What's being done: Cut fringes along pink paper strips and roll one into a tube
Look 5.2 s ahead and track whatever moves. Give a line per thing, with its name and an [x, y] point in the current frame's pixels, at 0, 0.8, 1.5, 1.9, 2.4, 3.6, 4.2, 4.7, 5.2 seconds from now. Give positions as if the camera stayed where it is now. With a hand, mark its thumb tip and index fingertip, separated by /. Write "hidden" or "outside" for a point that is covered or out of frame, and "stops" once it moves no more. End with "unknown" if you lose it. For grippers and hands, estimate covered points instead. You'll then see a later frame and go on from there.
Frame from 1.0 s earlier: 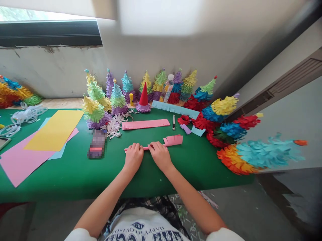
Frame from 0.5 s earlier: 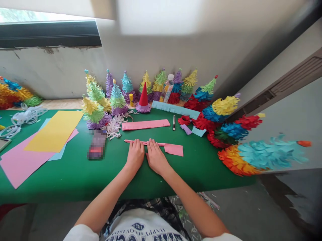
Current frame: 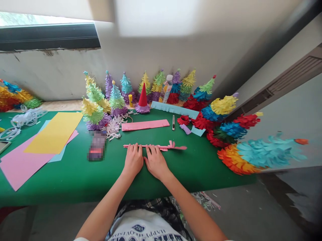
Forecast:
pink fringed paper strip: [155, 147] [156, 154] [156, 160] [156, 164] [155, 164] [150, 145] [148, 143] [150, 137] [149, 136]
left hand: [140, 154]/[142, 145] [139, 160]/[142, 151] [139, 166]/[143, 156] [138, 171]/[143, 162] [139, 165]/[141, 163] [139, 149]/[140, 141] [136, 147]/[141, 143] [138, 139]/[143, 137] [137, 137]/[143, 134]
right hand: [145, 156]/[146, 146] [148, 161]/[148, 151] [150, 166]/[149, 157] [155, 172]/[149, 163] [153, 162]/[150, 161] [144, 151]/[145, 141] [150, 143]/[146, 140] [149, 136]/[147, 132] [150, 134]/[148, 135]

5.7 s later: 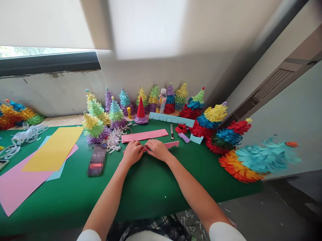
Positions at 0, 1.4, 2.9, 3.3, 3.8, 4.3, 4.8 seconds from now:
pink fringed paper strip: [148, 149] [148, 148] [143, 149] [141, 156] [144, 156] [146, 161] [144, 169]
left hand: [144, 149]/[144, 148] [142, 149]/[147, 149] [138, 148]/[141, 148] [135, 154]/[140, 156] [143, 152]/[146, 152] [149, 154]/[152, 155] [149, 159]/[154, 161]
right hand: [147, 149]/[146, 147] [148, 148]/[146, 146] [159, 145]/[155, 145] [158, 152]/[156, 154] [156, 152]/[154, 154] [158, 153]/[155, 154] [162, 159]/[158, 160]

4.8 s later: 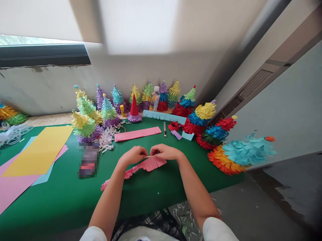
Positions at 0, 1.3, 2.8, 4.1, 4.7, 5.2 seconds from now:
pink fringed paper strip: [137, 167] [140, 158] [130, 153] [131, 156] [128, 157] [127, 157]
right hand: [155, 156]/[152, 158] [155, 152]/[149, 153] [151, 152]/[150, 155] [150, 154]/[150, 155] [151, 155]/[148, 154] [152, 152]/[148, 153]

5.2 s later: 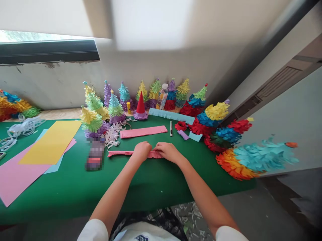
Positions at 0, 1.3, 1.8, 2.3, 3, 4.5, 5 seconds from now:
pink fringed paper strip: [132, 153] [136, 154] [136, 158] [134, 161] [135, 162] [134, 165] [136, 144]
thin wooden skewer: hidden [155, 153] [154, 157] [155, 159] [155, 160] hidden [152, 142]
left hand: [147, 149]/[149, 152] [151, 161]/[151, 154] [152, 163]/[152, 155] [153, 168]/[153, 160] [151, 162]/[152, 163] [150, 163]/[151, 164] [148, 146]/[149, 144]
right hand: [157, 150]/[153, 152] [157, 163]/[153, 154] [157, 164]/[154, 155] [158, 169]/[155, 160] [158, 159]/[156, 159] [159, 161]/[156, 160] [154, 147]/[152, 143]

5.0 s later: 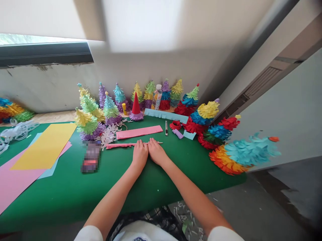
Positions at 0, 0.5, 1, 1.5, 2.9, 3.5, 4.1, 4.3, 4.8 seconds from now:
pink fringed paper strip: [132, 145] [130, 155] [135, 157] [126, 158] [140, 161] stops
thin wooden skewer: [147, 143] [148, 153] [166, 153] [184, 153] [179, 151] stops
left hand: [144, 147]/[145, 144] [142, 159]/[145, 152] [134, 160]/[139, 157] [131, 159]/[133, 157] [92, 151]/[92, 140] [97, 153]/[99, 141] [96, 153]/[98, 141] [96, 153]/[98, 141] [93, 155]/[95, 143]
right hand: [150, 147]/[148, 143] [154, 157]/[148, 151] [165, 156]/[159, 153] [198, 164]/[192, 162] [149, 156]/[144, 156] stops

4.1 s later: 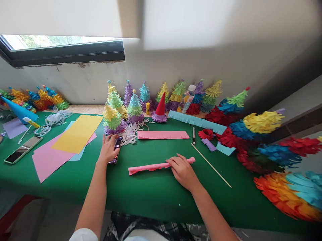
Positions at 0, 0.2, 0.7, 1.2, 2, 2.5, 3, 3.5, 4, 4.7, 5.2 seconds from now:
pink fringed paper strip: [162, 166] [162, 166] [162, 166] [162, 166] [163, 165] [160, 167] [163, 170] [169, 176] [161, 162] [191, 186] [195, 188]
left hand: [117, 147]/[120, 136] [117, 147]/[120, 136] [114, 149]/[117, 138] [111, 147]/[112, 135] [151, 168]/[151, 169] [156, 166]/[156, 170] [166, 180]/[165, 171] [170, 204]/[173, 194] [159, 179]/[160, 182] [162, 156]/[162, 150] [163, 165]/[171, 164]
right hand: [173, 164]/[166, 162] [173, 164]/[166, 162] [173, 164]/[166, 162] [173, 164]/[166, 162] [173, 162]/[167, 161] [166, 166]/[161, 164] [168, 169]/[161, 164] [172, 161]/[167, 159] [176, 160]/[174, 158] [192, 188]/[181, 183] [183, 179]/[179, 180]

